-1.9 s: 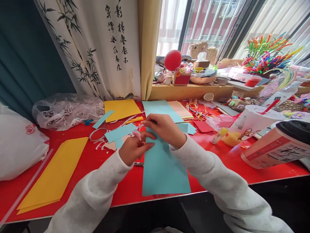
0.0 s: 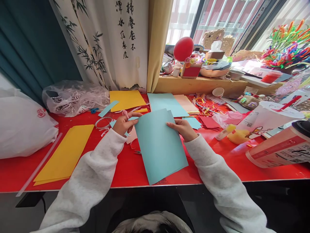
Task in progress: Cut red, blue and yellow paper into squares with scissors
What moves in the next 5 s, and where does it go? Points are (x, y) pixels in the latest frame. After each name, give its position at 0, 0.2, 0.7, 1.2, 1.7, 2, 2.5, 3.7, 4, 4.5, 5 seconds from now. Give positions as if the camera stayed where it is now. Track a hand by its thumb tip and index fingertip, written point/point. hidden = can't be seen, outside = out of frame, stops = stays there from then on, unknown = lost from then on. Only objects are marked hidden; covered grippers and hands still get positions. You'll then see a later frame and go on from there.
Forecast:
light blue paper sheet: (161, 146) (162, 145) (162, 143) (162, 147) (162, 153) (155, 153) (168, 145) (161, 153) (165, 159) (168, 165) (164, 170)
left hand: (139, 120)/(142, 116) (140, 118)/(140, 115) (141, 121)/(136, 125) (143, 121)/(136, 127) (145, 122)/(145, 123) (145, 121)/(142, 127) (163, 163)/(153, 172) unknown
right hand: (167, 123)/(166, 126) (168, 121)/(167, 124) (171, 120)/(167, 119) (175, 114)/(175, 110) (139, 118)/(140, 119) (141, 113)/(144, 116) (151, 105)/(154, 108) (142, 115)/(142, 120) (147, 107)/(149, 112) (146, 125)/(148, 127) (147, 123)/(152, 127)

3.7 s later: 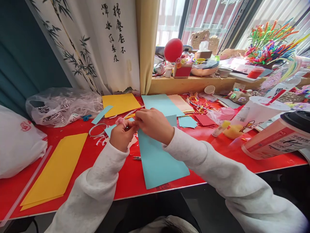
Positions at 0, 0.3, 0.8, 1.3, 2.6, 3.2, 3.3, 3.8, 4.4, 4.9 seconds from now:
light blue paper sheet: (161, 157) (166, 163) (170, 169) (166, 175) (172, 159) (166, 169) (165, 169) (167, 166) (173, 137) (215, 100)
black-handled scissors: (138, 158) (138, 158) (138, 158) (138, 158) (138, 158) (138, 158) (138, 158) (138, 158) (138, 158) (149, 156)
right hand: (138, 119)/(139, 124) (142, 111)/(145, 116) (143, 129)/(145, 132) (144, 127)/(149, 131) (153, 119)/(159, 125) (141, 126)/(146, 129) (140, 126)/(146, 129) (145, 122)/(149, 126) (170, 96)/(172, 100) (272, 40)/(260, 49)

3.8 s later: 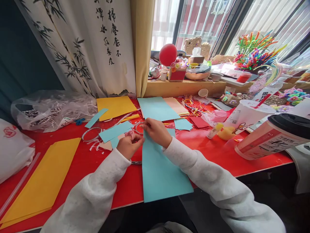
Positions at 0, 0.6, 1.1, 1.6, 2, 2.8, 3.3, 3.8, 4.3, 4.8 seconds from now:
light blue paper sheet: (164, 171) (170, 140) (209, 103) (208, 151) (207, 181) (180, 169) (186, 168) (189, 168) (192, 181) (170, 161)
black-handled scissors: (137, 163) (137, 163) (145, 161) (122, 165) (123, 168) stops
small red paper square: hidden hidden (169, 153) (169, 153) (149, 150) (151, 140) stops
left hand: (145, 139)/(142, 142) (174, 197)/(172, 202) (164, 193)/(162, 167) (150, 170)/(150, 163) (156, 167)/(153, 155) unknown
right hand: (141, 126)/(145, 129) (166, 99)/(168, 104) (258, 50)/(247, 58) unknown

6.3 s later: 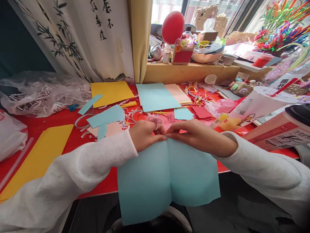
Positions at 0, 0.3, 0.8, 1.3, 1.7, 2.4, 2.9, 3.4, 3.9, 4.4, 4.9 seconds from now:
light blue paper sheet: (169, 173) (169, 172) (170, 173) (169, 171) (168, 168) (169, 178) (171, 180) (171, 180) (171, 181) (170, 181) (165, 162)
left hand: (167, 137)/(164, 138) (168, 136)/(165, 138) (167, 137)/(165, 138) (167, 137)/(165, 138) (159, 135)/(157, 133) (158, 172)/(159, 146) (165, 171)/(161, 146) (166, 170)/(160, 145) (166, 170)/(160, 145) (165, 170)/(159, 145) (161, 149)/(154, 130)
right hand: (170, 135)/(168, 140) (170, 134)/(170, 141) (170, 135)/(170, 142) (170, 135)/(169, 141) (169, 126)/(166, 125) (165, 152)/(161, 137) (165, 152)/(161, 137) (165, 151)/(161, 136) (165, 151)/(162, 136) (165, 150)/(162, 136) (165, 137)/(163, 121)

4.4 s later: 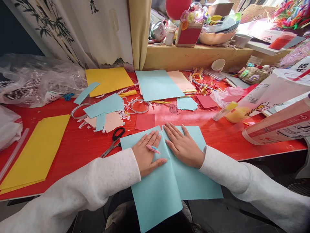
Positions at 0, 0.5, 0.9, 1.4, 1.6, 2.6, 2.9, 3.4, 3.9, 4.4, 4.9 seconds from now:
light blue paper sheet: (172, 172) (167, 152) (167, 151) (169, 152) (169, 152) (170, 153) (170, 153) (171, 153) (171, 153) (171, 153) (169, 150)
left hand: (167, 161)/(161, 136) (163, 139)/(155, 120) (168, 151)/(163, 128) (169, 148)/(163, 129) (169, 148)/(162, 129) (171, 159)/(163, 131) (171, 159)/(163, 132) unknown
right hand: (167, 141)/(163, 127) (167, 127)/(165, 111) (167, 136)/(165, 122) (168, 135)/(165, 122) (168, 134)/(165, 122) (168, 143)/(165, 126) (168, 143)/(164, 128) unknown

